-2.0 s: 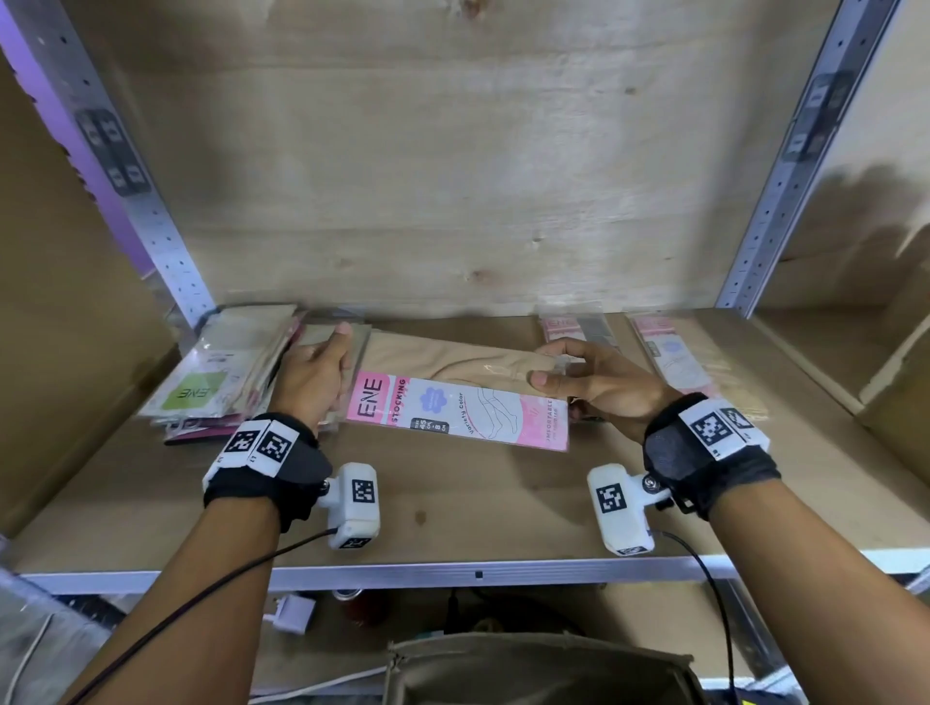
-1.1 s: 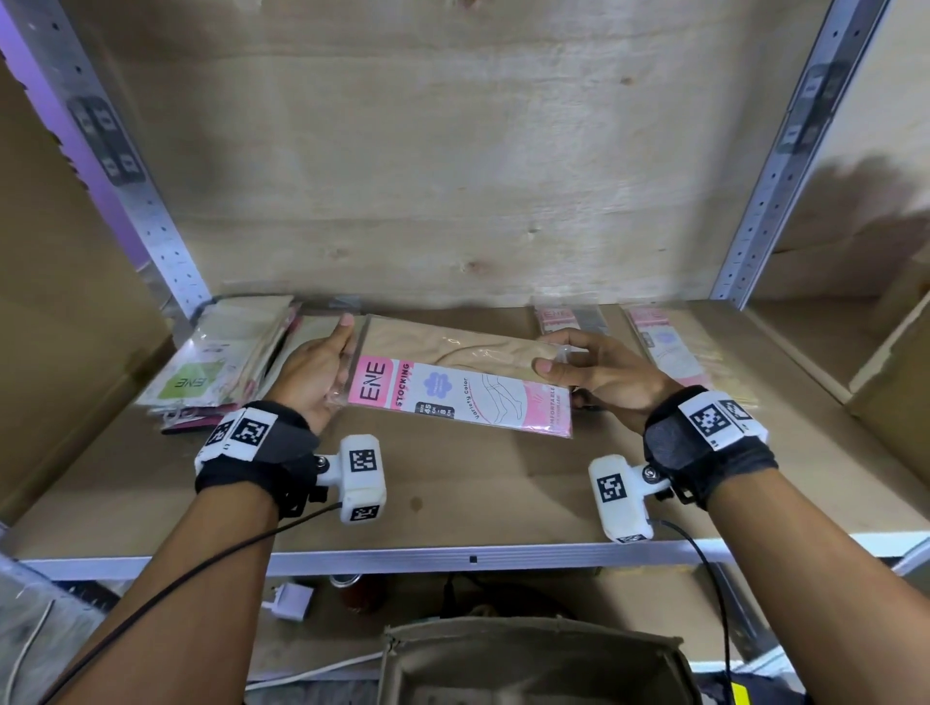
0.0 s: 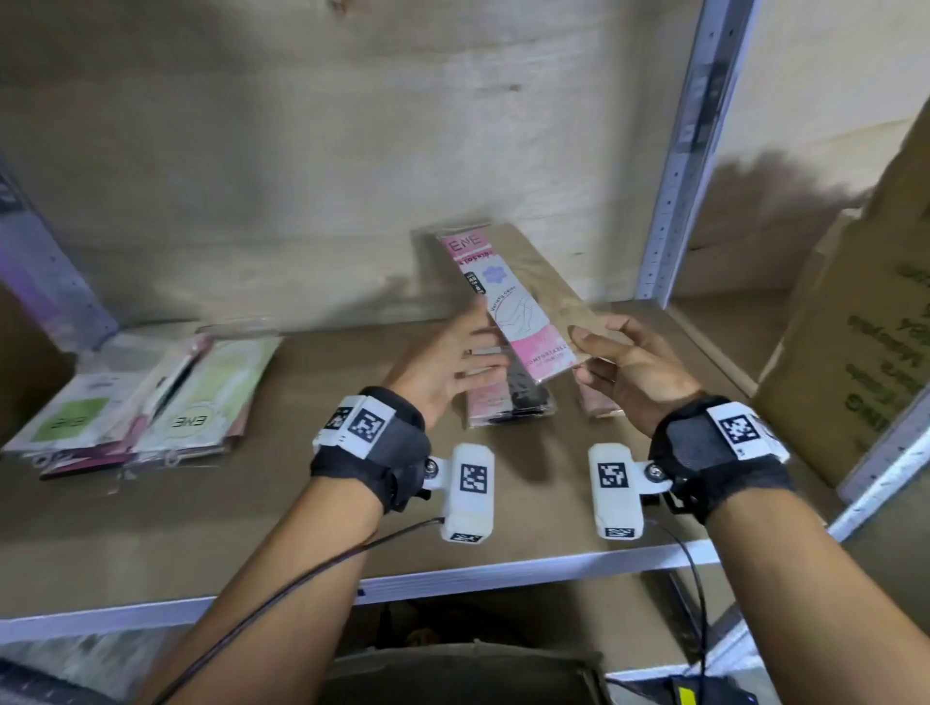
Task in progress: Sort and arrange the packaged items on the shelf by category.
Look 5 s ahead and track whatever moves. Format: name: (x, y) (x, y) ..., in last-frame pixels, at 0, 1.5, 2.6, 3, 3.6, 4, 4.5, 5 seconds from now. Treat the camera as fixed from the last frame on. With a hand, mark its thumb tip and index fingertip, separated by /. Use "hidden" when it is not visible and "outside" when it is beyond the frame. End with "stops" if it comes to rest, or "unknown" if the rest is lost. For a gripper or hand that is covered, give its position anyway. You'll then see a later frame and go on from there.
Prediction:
pink-label beige stocking pack: (519, 298) (602, 355) stops
light green foot sock pack: (211, 392) (211, 392) (211, 392) (211, 392) (234, 399) (308, 416) (395, 400) (412, 349)
left hand: (486, 302)/(502, 325) (598, 379)/(573, 369) (310, 348)/(320, 335) (94, 382)/(100, 389) (95, 381)/(104, 382) (226, 366)/(223, 362) (331, 368)/(340, 367) (387, 382)/(389, 353)
right hand: (571, 337)/(597, 325) (645, 391)/(659, 385) (465, 360)/(466, 360) (238, 388)/(252, 389) (260, 411)/(283, 405) (355, 406)/(353, 398) (464, 360)/(463, 365) (448, 369)/(448, 359)

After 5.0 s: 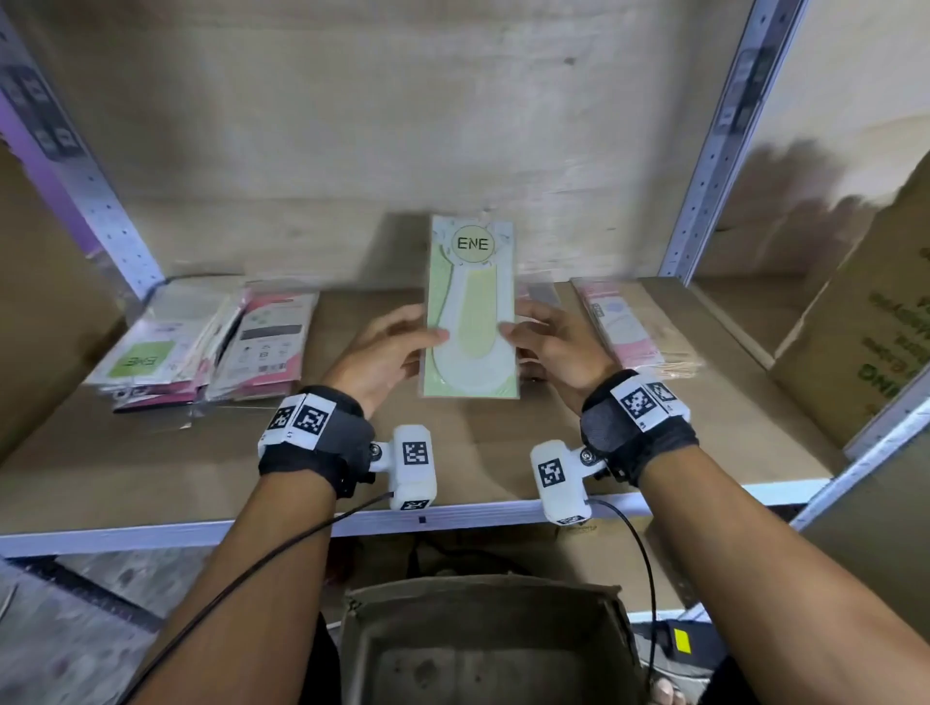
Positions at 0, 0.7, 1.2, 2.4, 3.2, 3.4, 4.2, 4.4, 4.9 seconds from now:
light green foot sock pack: (471, 307) (439, 353) (461, 341) (460, 356) (431, 339) (428, 333) (427, 355) (432, 348) (430, 339)
left hand: (446, 336)/(446, 311) (370, 312)/(374, 323) (377, 310)/(387, 323) (363, 310)/(385, 331) (364, 295)/(380, 311) (417, 364)/(405, 347) (414, 375)/(395, 366) (418, 368)/(400, 355) (430, 362)/(416, 349)
right hand: (502, 327)/(499, 319) (493, 356)/(495, 348) (526, 326)/(541, 321) (520, 342)/(518, 337) (487, 347)/(486, 338) (469, 356)/(481, 339) (451, 380)/(463, 364) (451, 377)/(463, 359) (451, 374)/(462, 356)

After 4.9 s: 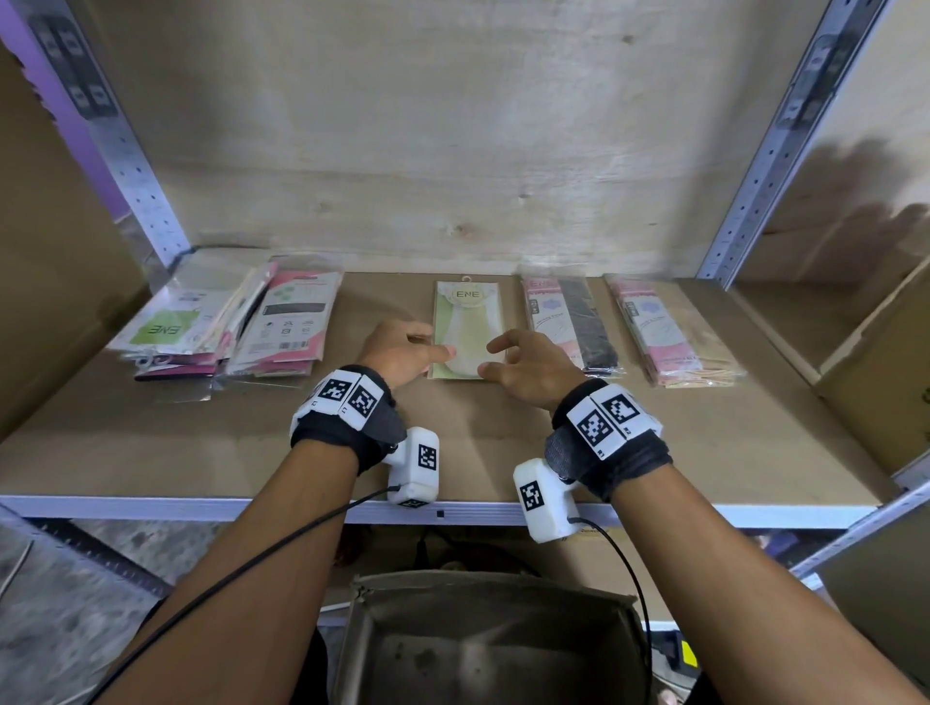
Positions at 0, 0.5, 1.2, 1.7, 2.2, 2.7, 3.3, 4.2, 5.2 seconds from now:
pink-label beige stocking pack: (288, 320) (288, 320) (288, 320) (288, 320) (326, 296) (423, 337) (451, 359) (463, 344) (700, 309)
left hand: (456, 351)/(442, 336) (457, 348)/(432, 328) (245, 318)/(250, 301) (205, 321)/(217, 309) (283, 244)/(300, 265) (388, 306)/(391, 301) (357, 286)/(362, 289) (337, 273)/(370, 289) (674, 339)/(666, 329)
right hand: (478, 366)/(490, 347) (477, 364)/(488, 346) (347, 344)/(354, 340) (306, 350)/(327, 346) (390, 344)/(370, 315) (483, 345)/(493, 330) (510, 378)/(496, 365) (536, 358)/(518, 348) (729, 334)/(733, 331)

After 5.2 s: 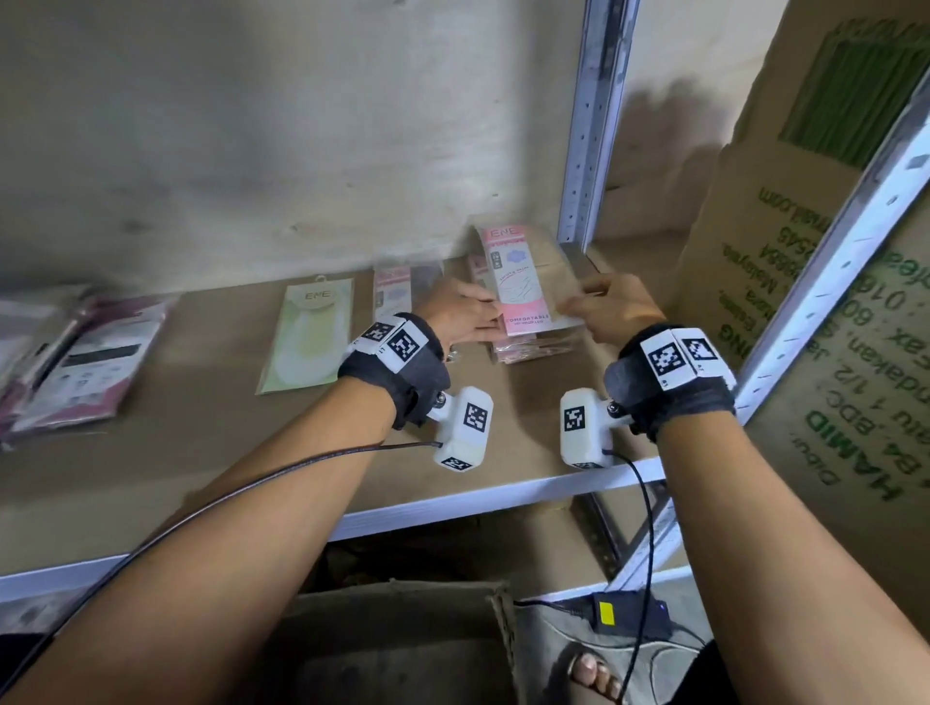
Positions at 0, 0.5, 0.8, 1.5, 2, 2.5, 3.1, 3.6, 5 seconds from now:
pink-label beige stocking pack: (529, 278) (518, 295) stops
pink-label beige stocking pack: (92, 365) (92, 365) (92, 365) (92, 365) (92, 365) (82, 364) (99, 371) (115, 330) (247, 382)
left hand: (499, 314)/(498, 304) (491, 324)/(495, 323) (497, 322)/(497, 319) (417, 273)/(404, 269) (71, 330)/(69, 324) outside outside (59, 300)/(117, 308) (93, 297)/(127, 350)
right hand: (557, 300)/(566, 295) (551, 313)/(564, 310) (550, 318)/(562, 316) (521, 264)/(524, 255) (214, 357)/(220, 357) (78, 380)/(146, 370) (137, 373)/(148, 371) (184, 380)/(150, 344) (352, 377)/(328, 350)

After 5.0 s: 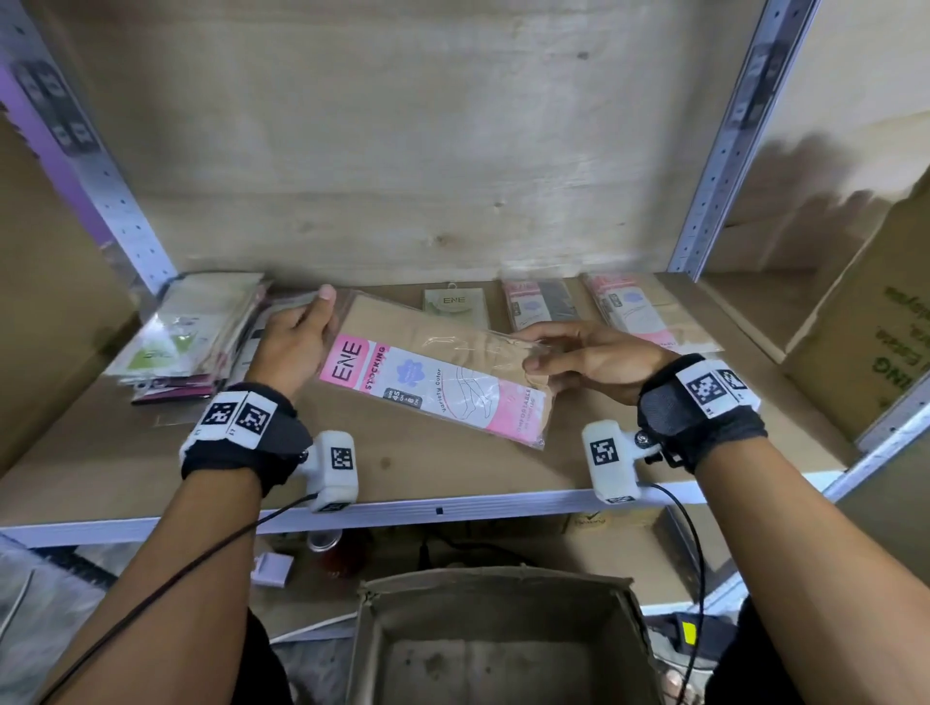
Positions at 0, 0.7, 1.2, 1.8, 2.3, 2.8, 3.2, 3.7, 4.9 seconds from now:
pink-label beige stocking pack: (439, 368) (432, 346) (441, 350) (465, 304) (515, 277) (640, 272) (664, 299) (658, 310) (651, 311)
left hand: (328, 284)/(340, 331) (318, 293)/(334, 307) (326, 293)/(352, 316) (498, 336)/(498, 350) (543, 348)/(530, 339) (645, 326)/(619, 315) (665, 338)/(630, 325) (668, 345)/(631, 332) (228, 313)/(230, 319)
right hand: (533, 372)/(508, 347) (516, 339)/(514, 334) (525, 338)/(522, 340) (538, 323)/(534, 318) (576, 317)/(581, 315) (687, 306)/(688, 305) (708, 329)/(717, 334) (709, 334)/(712, 337) (389, 353)/(386, 352)

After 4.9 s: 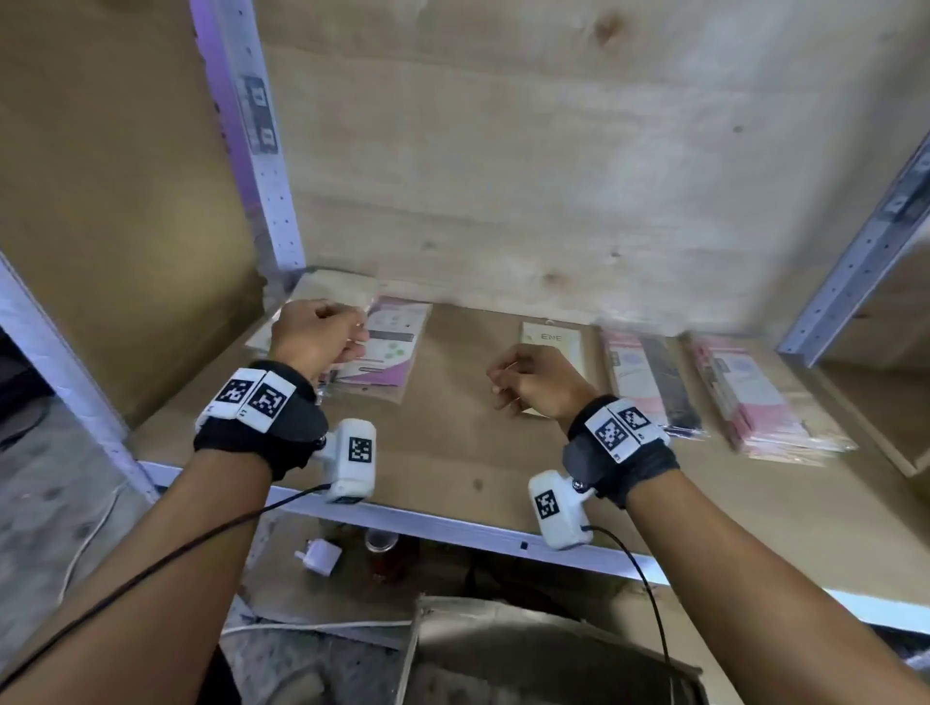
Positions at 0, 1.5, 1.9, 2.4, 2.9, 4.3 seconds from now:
purple-label stocking pack: (385, 346) (521, 345) (567, 380) (569, 419) (556, 417) (549, 425)
left hand: (361, 313)/(363, 319) (512, 328)/(511, 334) (552, 355)/(551, 359) (514, 330)/(518, 335) (493, 312)/(495, 338) (492, 321)/(491, 357)
right hand: (494, 379)/(492, 377) (582, 338)/(575, 350) (603, 400)/(592, 392) (622, 430)/(607, 419) (606, 435)/(590, 422) (608, 435)/(591, 430)

